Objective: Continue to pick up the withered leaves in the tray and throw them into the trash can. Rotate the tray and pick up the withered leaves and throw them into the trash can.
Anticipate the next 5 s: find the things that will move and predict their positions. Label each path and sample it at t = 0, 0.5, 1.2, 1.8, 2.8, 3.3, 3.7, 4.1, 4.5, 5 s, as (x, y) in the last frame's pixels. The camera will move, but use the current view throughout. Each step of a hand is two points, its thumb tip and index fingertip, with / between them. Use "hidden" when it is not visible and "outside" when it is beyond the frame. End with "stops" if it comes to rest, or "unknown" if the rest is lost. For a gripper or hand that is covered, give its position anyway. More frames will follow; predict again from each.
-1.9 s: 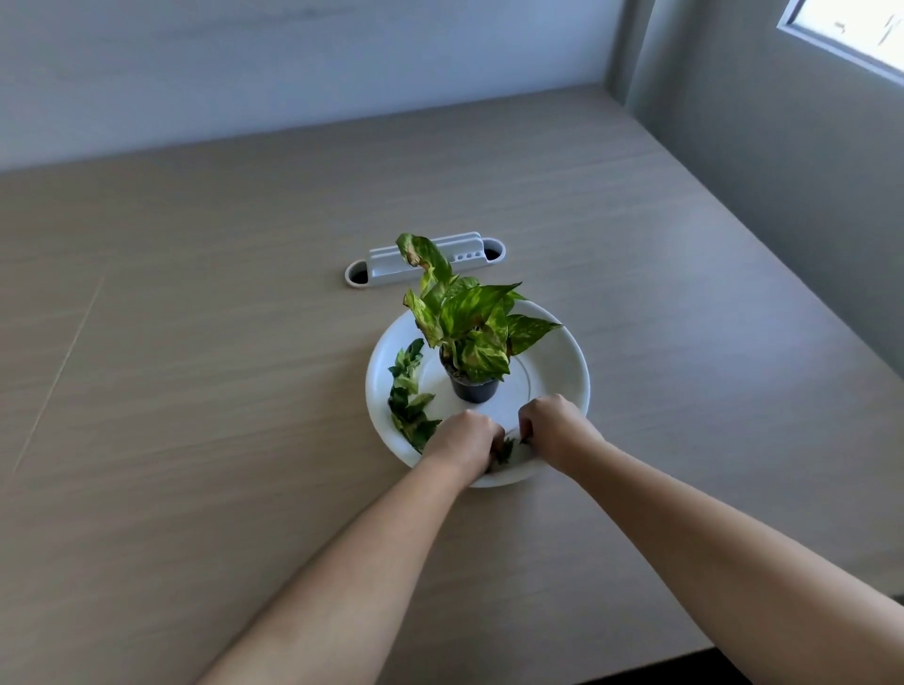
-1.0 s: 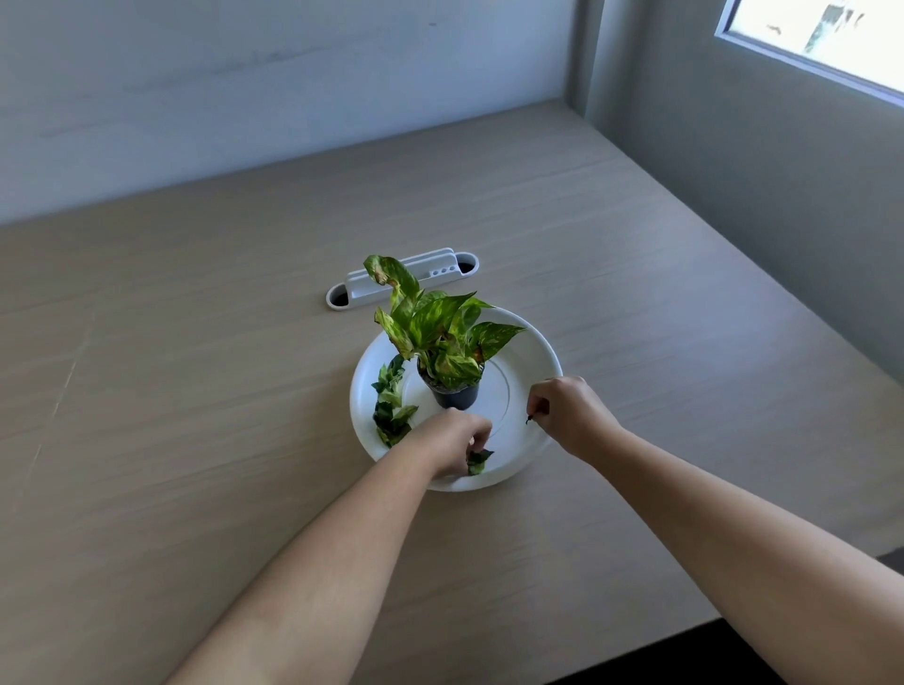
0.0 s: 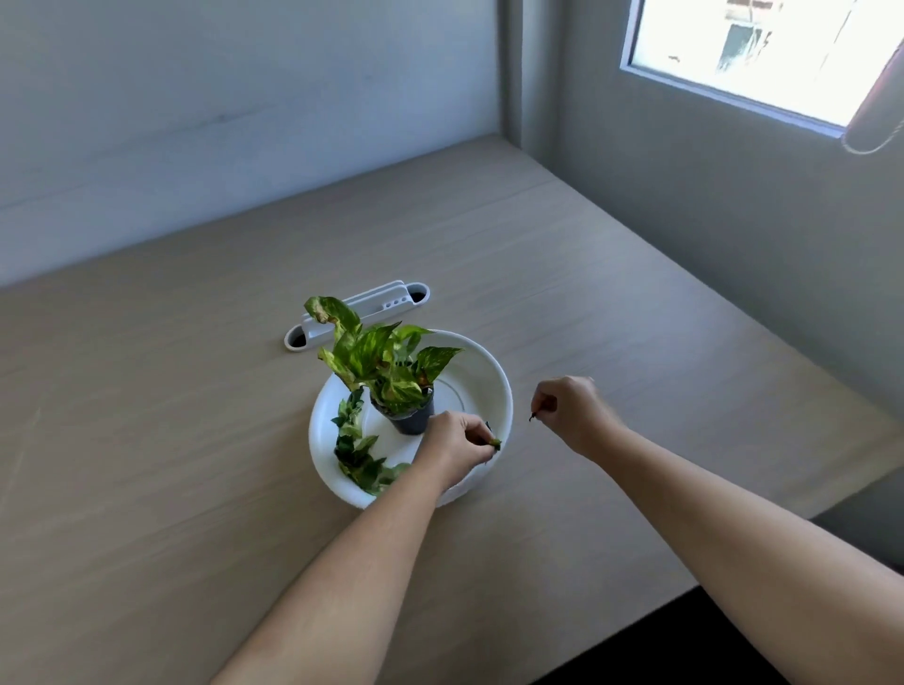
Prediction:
bunch of withered leaves: (492, 442) outside outside hidden hidden hidden hidden hidden hidden hidden
bunch of withered leaves: (535, 414) outside outside hidden hidden hidden hidden hidden hidden hidden
bunch of withered leaves: (359, 463) (359, 463) (359, 463) (359, 463) (359, 463) (359, 463) (359, 463) (359, 463) (423, 477) (419, 471)
bunch of withered leaves: (387, 479) (387, 479) (387, 479) (387, 479) (387, 479) (387, 479) (387, 479) (387, 479) (436, 468) (437, 457)
left hand: (492, 452)/(496, 450) outside outside outside (399, 506)/(395, 470) (400, 509)/(386, 491) (376, 502)/(371, 482) (437, 508)/(428, 496) (432, 484)/(427, 466) (409, 469)/(416, 465)
right hand: (550, 412)/(536, 415) outside outside outside (488, 464)/(472, 456) (479, 480)/(464, 477) (465, 502)/(441, 485) (522, 438)/(484, 442) (442, 473)/(450, 452) (471, 444)/(457, 452)

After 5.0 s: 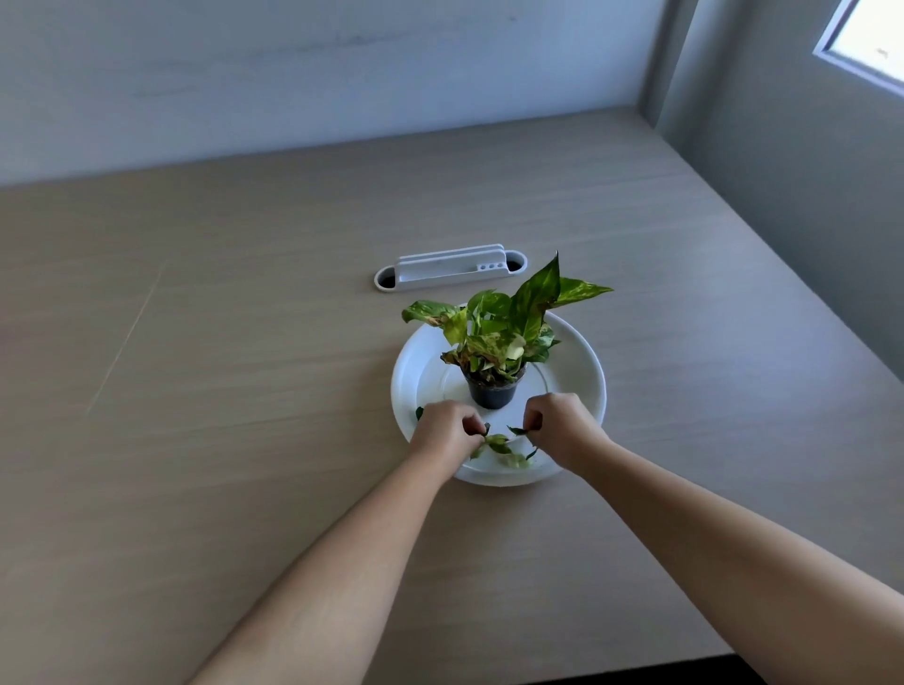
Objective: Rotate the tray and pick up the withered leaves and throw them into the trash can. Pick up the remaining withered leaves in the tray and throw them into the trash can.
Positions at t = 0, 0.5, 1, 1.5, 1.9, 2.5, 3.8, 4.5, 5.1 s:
bunch of withered leaves: (493, 443) (590, 468) outside outside outside hidden hidden hidden hidden
bunch of withered leaves: (524, 436) (617, 443) outside outside outside hidden hidden hidden hidden
bunch of withered leaves: (411, 427) (411, 427) hidden hidden hidden hidden (455, 437) (435, 415) (867, 520)
bunch of withered leaves: hidden hidden hidden hidden hidden hidden (502, 448) (523, 428) outside
left hand: (477, 437)/(484, 435) (550, 445)/(559, 443) outside outside outside outside (459, 448)/(458, 437) (429, 411)/(437, 411) (813, 504)/(826, 508)
right hand: (546, 431)/(529, 435) (622, 435)/(606, 432) outside outside outside outside (512, 456)/(498, 447) (537, 423)/(522, 429) outside/(900, 536)

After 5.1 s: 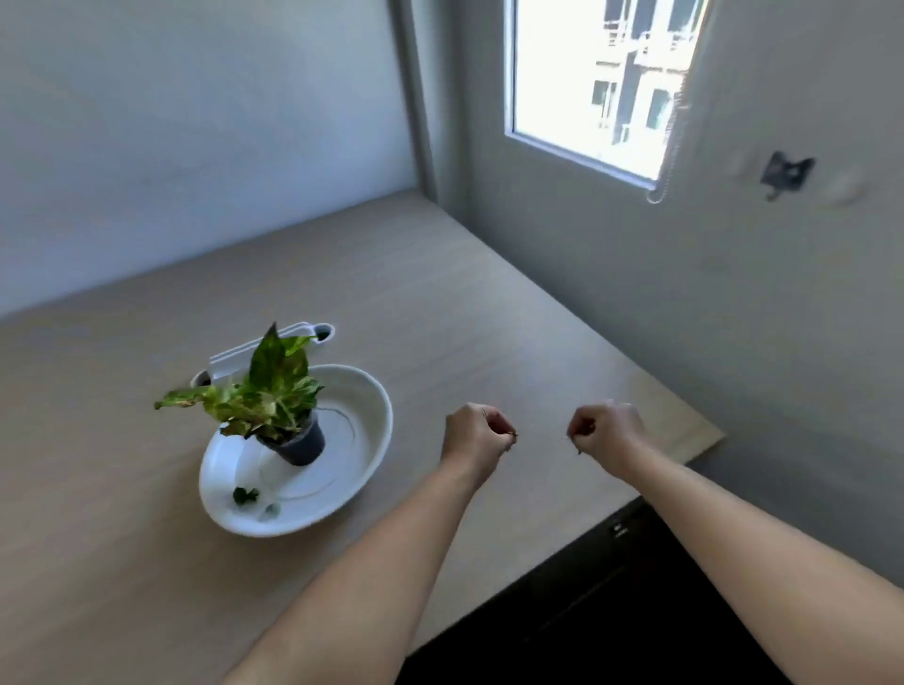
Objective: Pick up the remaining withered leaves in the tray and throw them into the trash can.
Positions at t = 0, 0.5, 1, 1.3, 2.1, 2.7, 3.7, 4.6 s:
bunch of withered leaves: (511, 438) outside outside outside hidden hidden hidden hidden
bunch of withered leaves: (578, 443) outside outside hidden hidden hidden hidden hidden
dark green leaf scrap: (244, 496) (244, 496) (244, 496) (244, 496) (244, 496) (246, 494) (292, 480) outside
pale green leaf scrap: (270, 511) (270, 511) (270, 511) (270, 511) (270, 511) (270, 511) (348, 457) outside
left hand: (506, 442)/(514, 442) outside outside outside (502, 423)/(501, 420) (222, 503)/(237, 480) (282, 484)/(294, 483) outside
right hand: (580, 441)/(568, 443) outside outside outside (545, 421)/(535, 422) (276, 501)/(269, 496) (359, 455)/(348, 459) outside

